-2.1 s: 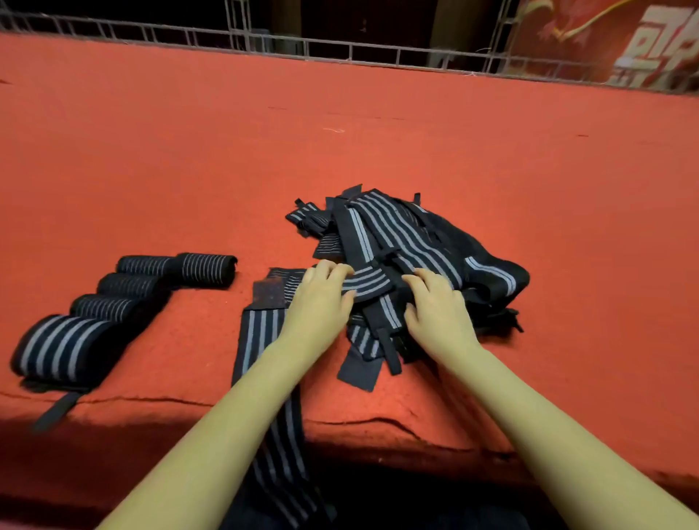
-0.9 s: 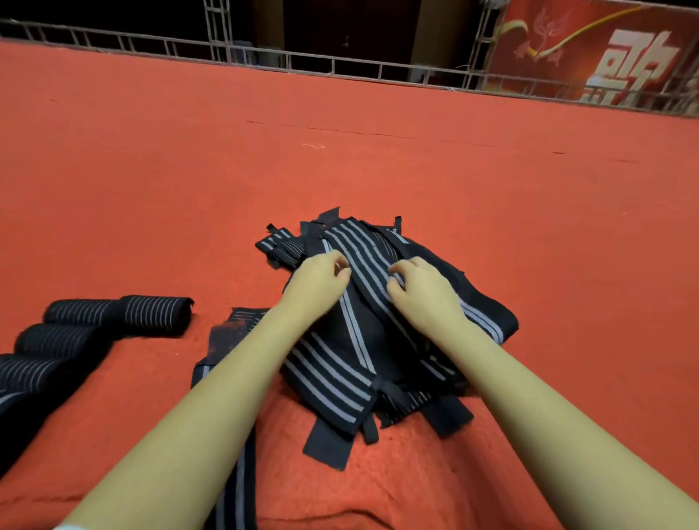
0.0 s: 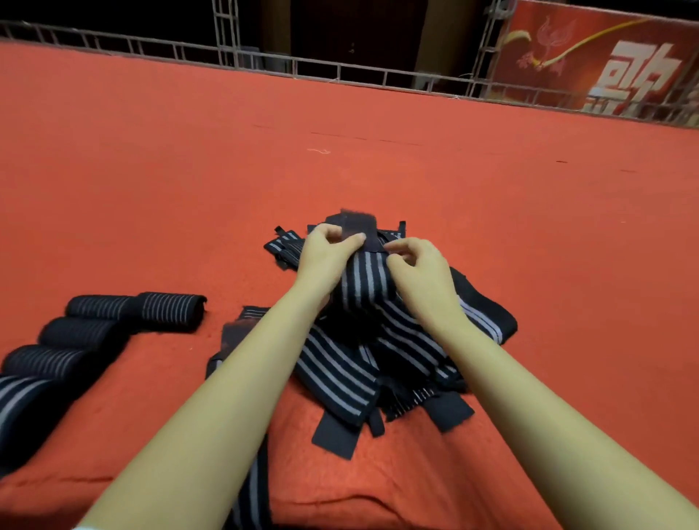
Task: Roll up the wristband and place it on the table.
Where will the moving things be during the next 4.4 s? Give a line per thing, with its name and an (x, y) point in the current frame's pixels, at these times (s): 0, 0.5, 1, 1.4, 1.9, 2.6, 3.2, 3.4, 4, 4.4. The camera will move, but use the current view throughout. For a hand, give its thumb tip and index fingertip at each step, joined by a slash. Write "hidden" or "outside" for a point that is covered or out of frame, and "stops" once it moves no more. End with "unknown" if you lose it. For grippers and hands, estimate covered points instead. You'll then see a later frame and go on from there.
black wristband with wide gray stripes: (368, 284) (439, 270) (577, 179) (591, 263) (361, 399) (387, 418) (349, 407) (350, 408) outside (301, 499)
left hand: (363, 233)/(351, 233) (425, 194)/(407, 186) outside/(568, 7) outside/(554, 66) (349, 325)/(343, 351) (395, 356)/(398, 369) (346, 341)/(354, 357) (343, 326)/(355, 340) (268, 379)/(285, 394) (257, 399)/(266, 412)
right hand: (391, 257)/(382, 243) (457, 216)/(438, 200) (628, 33)/(567, 37) (643, 97)/(587, 89) (477, 356)/(453, 333) (432, 305)/(432, 302) (423, 296)/(416, 288) (394, 327)/(376, 349) (350, 448)/(324, 433) (369, 419)/(365, 407)

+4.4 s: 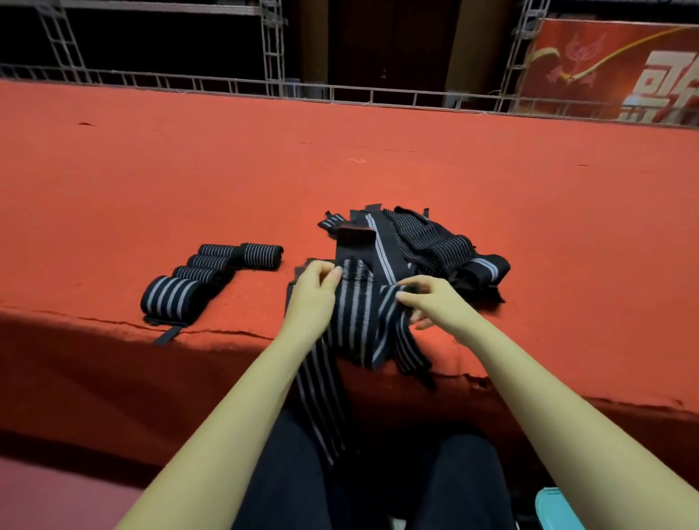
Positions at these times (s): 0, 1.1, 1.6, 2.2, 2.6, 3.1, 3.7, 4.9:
black wristband with wide gray stripes: (360, 311) (308, 352) (307, 329) (307, 325) (306, 324) (307, 326) (307, 328) (338, 339)
left hand: (336, 266)/(339, 276) (297, 300)/(298, 305) (294, 281)/(289, 291) (297, 277)/(294, 285) (296, 276)/(296, 278) (297, 277)/(289, 270) (309, 275)/(311, 276) (340, 287)/(343, 288)
right hand: (398, 294)/(395, 291) (311, 312)/(312, 315) (308, 288)/(319, 298) (316, 282)/(319, 284) (318, 281)/(319, 283) (317, 284)/(321, 273) (311, 283)/(309, 285) (345, 293)/(336, 288)

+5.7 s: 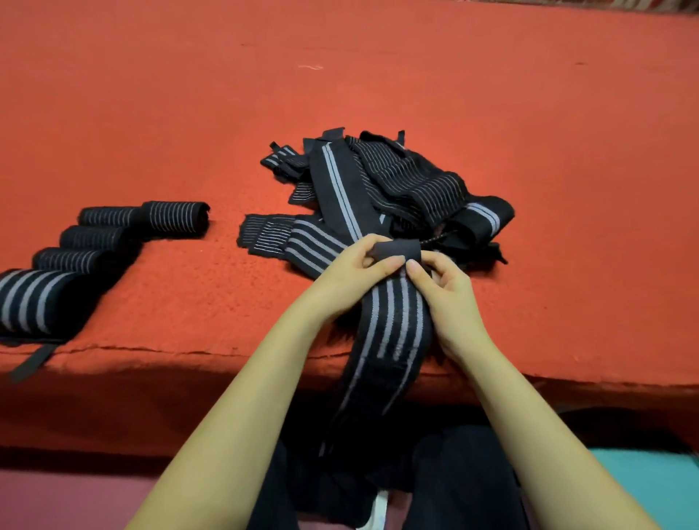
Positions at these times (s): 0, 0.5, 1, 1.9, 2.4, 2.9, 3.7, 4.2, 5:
black wristband with wide gray stripes: (390, 326) (384, 347) (388, 328) (387, 322) (386, 315) stops
left hand: (398, 261)/(399, 252) (379, 293)/(397, 270) (391, 286)/(386, 270) (367, 297)/(394, 273) (388, 284)/(372, 261) (384, 286)/(379, 263) (385, 281)/(387, 270) (387, 286)/(385, 271) (377, 262)/(380, 255)
right hand: (407, 268)/(403, 258) (392, 281)/(388, 275) (393, 291)/(409, 253) (400, 288)/(399, 275) (391, 285)/(397, 265) (391, 284)/(398, 263) (401, 277)/(391, 271) (391, 290)/(404, 263) (387, 288)/(394, 261)

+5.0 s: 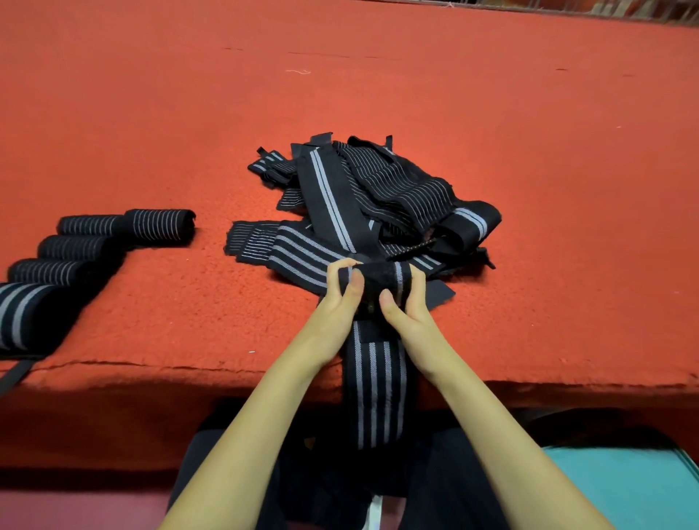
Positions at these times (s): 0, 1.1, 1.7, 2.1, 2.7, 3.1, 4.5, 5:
black wristband with wide gray stripes: (376, 317) (376, 317) (377, 317) (377, 317) (379, 310) (376, 305) (378, 303) (278, 300)
left hand: (366, 268)/(369, 261) (377, 294)/(358, 260) (378, 303)/(364, 249) (368, 269)/(374, 263) (360, 270)/(365, 258) (369, 294)/(354, 260) (372, 302)/(368, 275) unknown
right hand: (376, 294)/(383, 267) (369, 304)/(391, 267) (377, 299)/(388, 272) (382, 297)/(384, 274) (376, 307)/(386, 272) (379, 294)/(379, 271) (391, 323)/(393, 282) unknown

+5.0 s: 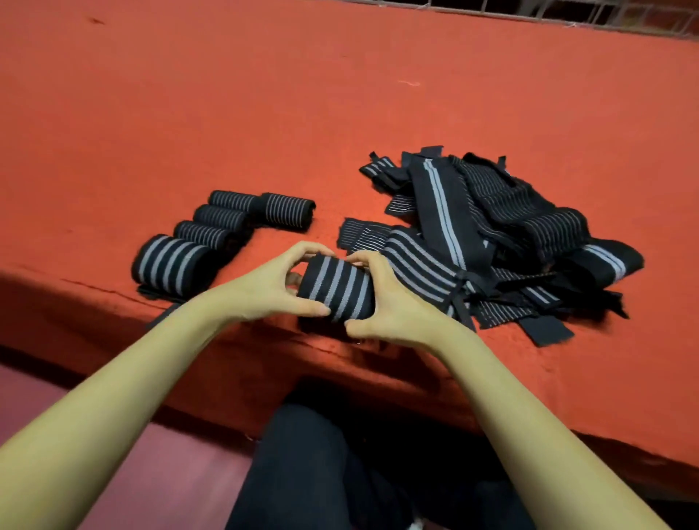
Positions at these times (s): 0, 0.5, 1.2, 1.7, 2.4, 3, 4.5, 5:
black wristband with wide gray stripes: (388, 300) (310, 281) (273, 238) (282, 248) (267, 235) stops
black wristband with double center stripe: (443, 213) (443, 213) (443, 213) (443, 213) (444, 229) (451, 264) (437, 197) (526, 234)
black wristband with wide gray stripes: (421, 268) (421, 268) (421, 268) (421, 268) (404, 252) (395, 279) (384, 263) (384, 263)

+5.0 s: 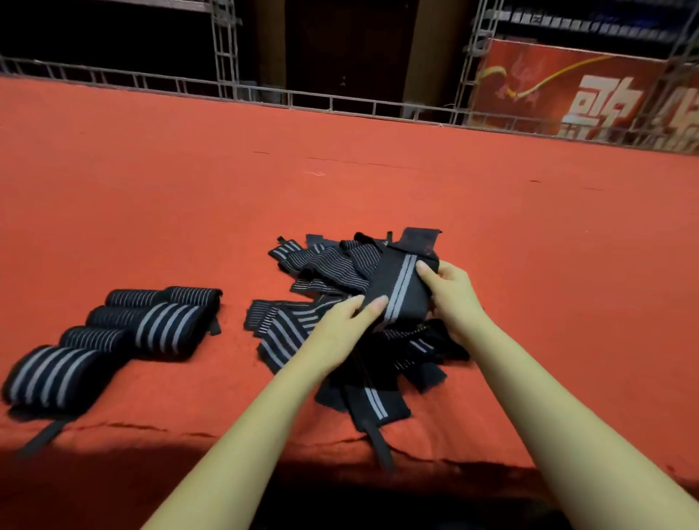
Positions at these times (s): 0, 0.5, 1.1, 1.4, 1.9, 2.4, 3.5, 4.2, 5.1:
black wristband with double center stripe: (395, 301) (428, 415) (468, 416) (498, 414) (493, 430) (495, 437) (508, 357) stops
black wristband with double center stripe: (454, 313) (454, 313) (454, 313) (454, 313) (454, 313) (454, 313) (404, 279) (387, 287) (388, 310)
left hand: (390, 299)/(390, 314) (428, 411)/(432, 409) (479, 383)/(480, 372) (502, 373)/(490, 366) (500, 374)/(493, 353) (504, 377)/(495, 365) (373, 272)/(371, 270) (371, 283)/(367, 281) (378, 264)/(374, 267)
right hand: (417, 263)/(407, 266) (480, 333)/(469, 332) (504, 347)/(495, 344) (535, 352)/(524, 359) (523, 359)/(539, 336) (524, 369)/(518, 353) (389, 280)/(411, 271) (403, 262)/(401, 272) (378, 281)/(385, 264)

